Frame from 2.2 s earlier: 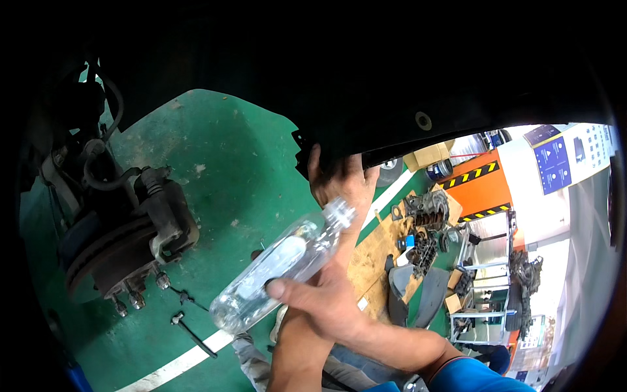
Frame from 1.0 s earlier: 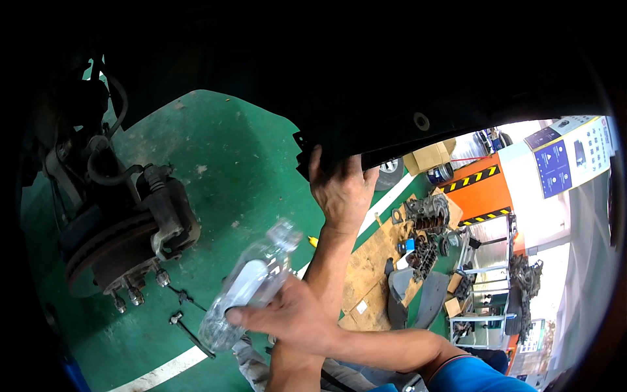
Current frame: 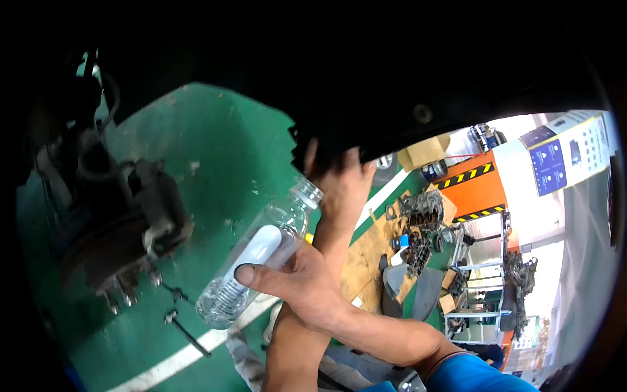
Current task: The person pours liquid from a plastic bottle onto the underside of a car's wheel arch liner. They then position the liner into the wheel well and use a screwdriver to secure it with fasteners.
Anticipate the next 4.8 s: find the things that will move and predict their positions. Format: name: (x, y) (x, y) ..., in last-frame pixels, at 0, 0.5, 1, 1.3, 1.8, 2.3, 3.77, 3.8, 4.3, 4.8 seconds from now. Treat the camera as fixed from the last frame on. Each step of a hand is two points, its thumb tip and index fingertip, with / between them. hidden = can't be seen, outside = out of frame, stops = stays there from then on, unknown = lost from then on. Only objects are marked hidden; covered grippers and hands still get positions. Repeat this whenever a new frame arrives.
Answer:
clear plastic bottle: (258, 258) (281, 258) (253, 274) (238, 285) (302, 227) (232, 307) (315, 229) (312, 233) (246, 296) (313, 240)
left hand: (376, 156)/(357, 135) (392, 160)/(375, 141) (386, 152)/(368, 129) (382, 151)/(364, 126) (386, 168)/(378, 139) (379, 153)/(364, 128) (376, 168)/(363, 140) (377, 169)/(364, 142) (382, 155)/(367, 133) (366, 158)/(357, 137)
right hand: (244, 273)/(250, 234) (294, 251)/(289, 215) (234, 304)/(238, 273) (228, 303)/(233, 281) (311, 220)/(306, 207) (221, 336)/(220, 313) (345, 206)/(328, 201) (341, 208)/(326, 202) (238, 317)/(233, 291) (346, 211)/(327, 205)

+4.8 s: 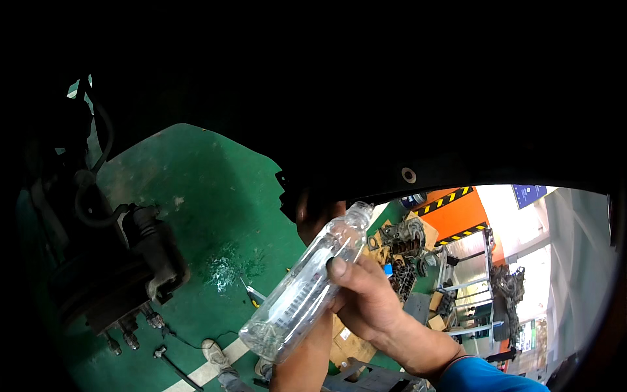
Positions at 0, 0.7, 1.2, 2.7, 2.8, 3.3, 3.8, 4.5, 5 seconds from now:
clear plastic bottle: (307, 286) (252, 346) (316, 308) (378, 327) (419, 319) (439, 327) (423, 390) outside hidden
left hand: (348, 204)/(339, 185) (362, 203)/(348, 183) (364, 209)/(348, 183) (364, 197)/(343, 181) (363, 199)/(342, 184) (351, 197)/(330, 187) (357, 197)/(325, 185) (404, 239)/(385, 220) (407, 241)/(389, 222)
right hand: (335, 262)/(317, 254) (249, 365)/(243, 332) (348, 270)/(322, 268) (419, 350)/(393, 251) (456, 338)/(426, 249) (434, 340)/(443, 310) outside/(427, 386) outside unknown

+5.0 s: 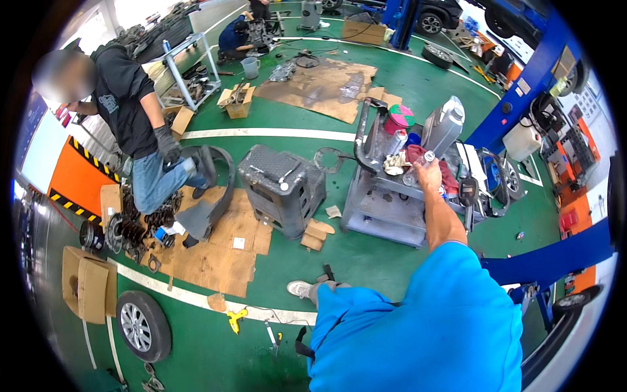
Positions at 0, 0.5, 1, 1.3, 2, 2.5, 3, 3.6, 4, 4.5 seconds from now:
right hand: (416, 163)/(430, 161) (412, 168)/(428, 166) (399, 191)/(413, 190) (351, 258)/(357, 253) (330, 271)/(335, 263) (330, 272)/(332, 264) (329, 274)/(332, 267) (309, 274)/(315, 268) (290, 272)/(294, 266) (271, 276)/(275, 270)

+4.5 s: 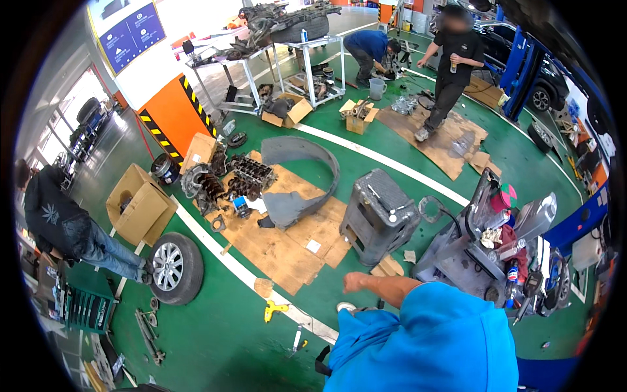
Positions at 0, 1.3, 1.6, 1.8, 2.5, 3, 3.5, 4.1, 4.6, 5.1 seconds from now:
right hand: (343, 292)/(347, 288) (345, 309)/(345, 298) (326, 304)/(329, 304) (311, 310)/(314, 305) (324, 314)/(326, 307) (319, 308)/(320, 305) (234, 375)/(230, 368) outside outside outside

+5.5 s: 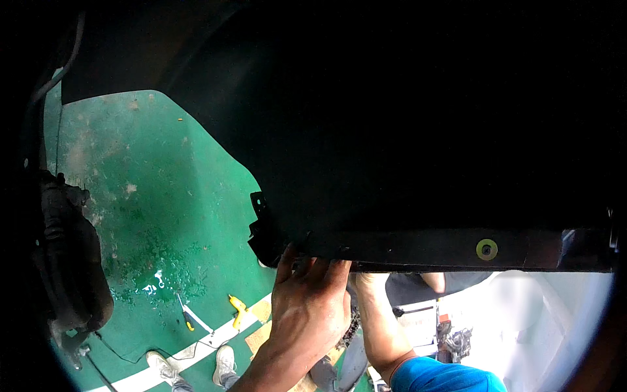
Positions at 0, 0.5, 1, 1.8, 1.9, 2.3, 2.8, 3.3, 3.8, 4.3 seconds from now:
left hand: (339, 285)/(347, 245) (347, 282)/(350, 242) (352, 279)/(350, 241) (348, 275)/(353, 241) (347, 272)/(351, 242) (342, 268)/(346, 246) (347, 282)/(343, 238) (348, 271)/(343, 252) (346, 269)/(346, 260) (344, 267)/(346, 258)
right hand: (358, 248)/(366, 228) (357, 249)/(359, 230) (356, 250)/(358, 232) (354, 245)/(358, 227) (354, 244)/(357, 227) (351, 245)/(357, 227) (349, 245)/(353, 230) (354, 241)/(354, 235) stops

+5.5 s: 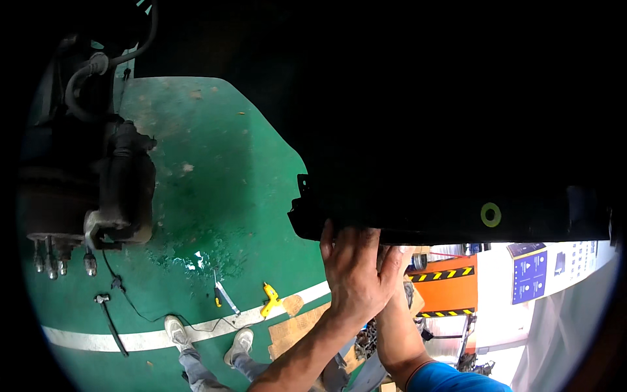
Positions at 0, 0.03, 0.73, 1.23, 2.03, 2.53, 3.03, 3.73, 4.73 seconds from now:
left hand: (392, 246)/(373, 215) (393, 245)/(373, 214) (385, 229)/(367, 215) (343, 223)/(314, 238) (356, 219)/(325, 227) (355, 219)/(314, 230) (363, 221)/(326, 234) (356, 222)/(311, 231) (356, 216)/(318, 217)
right hand: (376, 226)/(374, 221) (376, 226)/(374, 221) (353, 224)/(350, 229) (326, 290)/(320, 290) (323, 358)/(318, 360) (315, 368)/(313, 372) (317, 364)/(315, 370) (393, 330)/(394, 326) unknown

